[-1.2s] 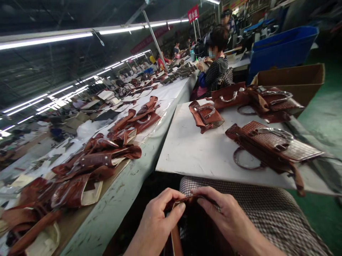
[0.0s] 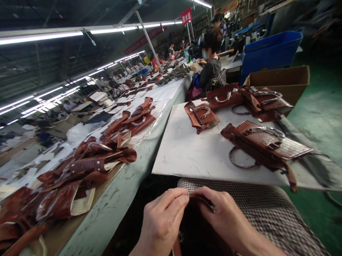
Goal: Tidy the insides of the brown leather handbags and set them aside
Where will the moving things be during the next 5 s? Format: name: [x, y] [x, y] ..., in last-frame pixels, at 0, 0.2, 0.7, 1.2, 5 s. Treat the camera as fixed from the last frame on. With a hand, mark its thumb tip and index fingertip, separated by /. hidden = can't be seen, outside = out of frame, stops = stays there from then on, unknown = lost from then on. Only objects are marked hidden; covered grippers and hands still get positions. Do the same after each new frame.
left hand: [183, 202]/[191, 201] [183, 202]/[191, 202] [184, 206]/[188, 212] [185, 199]/[185, 212] unknown

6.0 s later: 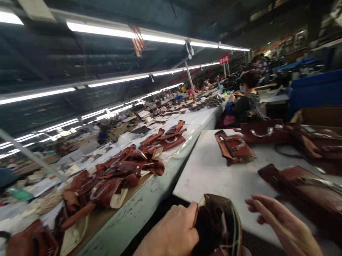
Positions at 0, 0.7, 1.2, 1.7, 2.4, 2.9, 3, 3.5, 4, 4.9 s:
brown leather handbag: [216, 229] outside outside outside outside outside outside outside outside outside
left hand: [192, 232]/[201, 230] [211, 233]/[215, 231] outside outside outside/[223, 253] [211, 231]/[216, 235] [209, 228]/[218, 233] [211, 238]/[218, 251] [207, 235]/[213, 244] [211, 239]/[219, 249]
right hand: [255, 208]/[250, 206] [237, 231]/[231, 221] [234, 230]/[240, 236] [232, 235]/[241, 248] [228, 249]/outside outside outside/[235, 240] [233, 244]/[229, 240] outside [228, 255]/[218, 243]

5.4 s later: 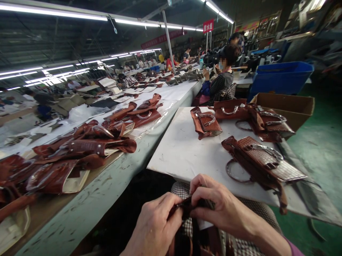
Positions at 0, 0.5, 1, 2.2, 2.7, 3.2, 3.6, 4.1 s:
brown leather handbag: [198, 238] [196, 235] [198, 235] [187, 230] [198, 230] [197, 231] [198, 232] [201, 235]
left hand: [180, 207]/[185, 213] [179, 206]/[182, 213] [180, 209]/[184, 216] [187, 191]/[186, 196] [184, 199]/[186, 204] [184, 203]/[191, 196] [201, 206]/[201, 202] [200, 201]/[201, 205]
right hand: [192, 215]/[195, 212] [193, 202]/[196, 207] [193, 201]/[192, 192] [209, 225]/[194, 224] unknown

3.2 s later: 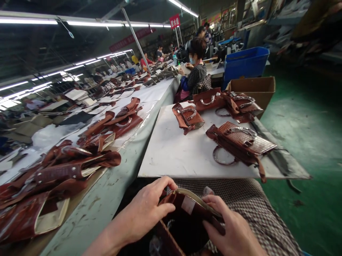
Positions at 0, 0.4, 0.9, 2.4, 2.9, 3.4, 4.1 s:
left hand: [170, 206]/[176, 196] [187, 202]/[187, 199] [187, 198]/[187, 202] [172, 203]/[176, 206] [173, 202]/[175, 209] [174, 198]/[176, 208] [176, 200]/[172, 197]
right hand: [211, 223]/[204, 203] [211, 221]/[203, 207] [205, 213]/[196, 200] [192, 206]/[184, 203] [194, 207]/[186, 205] [194, 204]/[187, 206] [195, 204]/[185, 205]

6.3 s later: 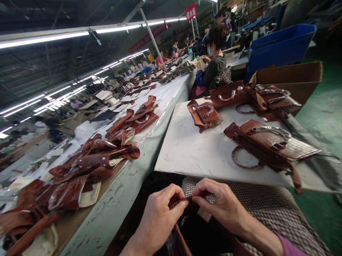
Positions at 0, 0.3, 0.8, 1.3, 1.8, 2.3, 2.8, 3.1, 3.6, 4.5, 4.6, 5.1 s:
brown leather handbag: [202, 233] [202, 232] [204, 233] [202, 231] [202, 230] [202, 233] [199, 232] [198, 231] [202, 226] [192, 230] [190, 230] [177, 242]
left hand: [185, 200]/[184, 205] [182, 199]/[186, 204] [184, 197]/[189, 202] [182, 196]/[188, 200] [185, 195]/[189, 201] [184, 198]/[189, 205] [179, 199]/[183, 195] [177, 198]/[182, 195] [182, 197]/[181, 202] [176, 200]/[179, 202] [174, 200]/[179, 203] [162, 209]/[170, 206]
right hand: [197, 198]/[196, 200] [196, 195]/[194, 195] [197, 195]/[193, 194] [197, 195]/[192, 194] [197, 194]/[193, 193] [196, 194]/[192, 194] [195, 195]/[194, 195] [195, 196]/[193, 196] [204, 199]/[202, 198] [191, 198]/[192, 197] [189, 197]/[191, 199] [179, 206]/[180, 208]

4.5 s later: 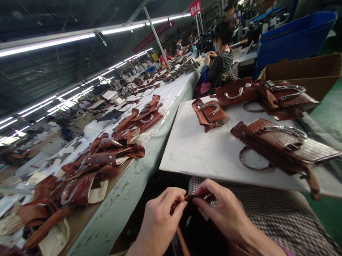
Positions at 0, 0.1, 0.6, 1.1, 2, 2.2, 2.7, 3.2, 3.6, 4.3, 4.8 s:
brown leather handbag: [199, 233] [197, 234] [183, 245] [182, 252] [186, 245] [186, 245] [187, 249] [189, 245] [194, 241] [204, 230] [207, 231]
left hand: [182, 201]/[185, 204] [180, 202]/[185, 205] [168, 211]/[176, 207] [165, 209]/[171, 216] [171, 208]/[176, 206] [171, 209]/[177, 204] [172, 206]/[177, 211] [173, 206]/[178, 215] [176, 207]/[177, 211] [184, 199]/[184, 206] [187, 200]/[185, 207]
right hand: [197, 200]/[198, 199] [195, 199]/[198, 201] [185, 208]/[186, 210] [186, 211]/[184, 216] [187, 206]/[188, 210] [189, 208]/[188, 213] [191, 210]/[189, 214] [190, 207]/[189, 210] [194, 202]/[194, 205] [204, 199]/[204, 203] [203, 196]/[201, 200]

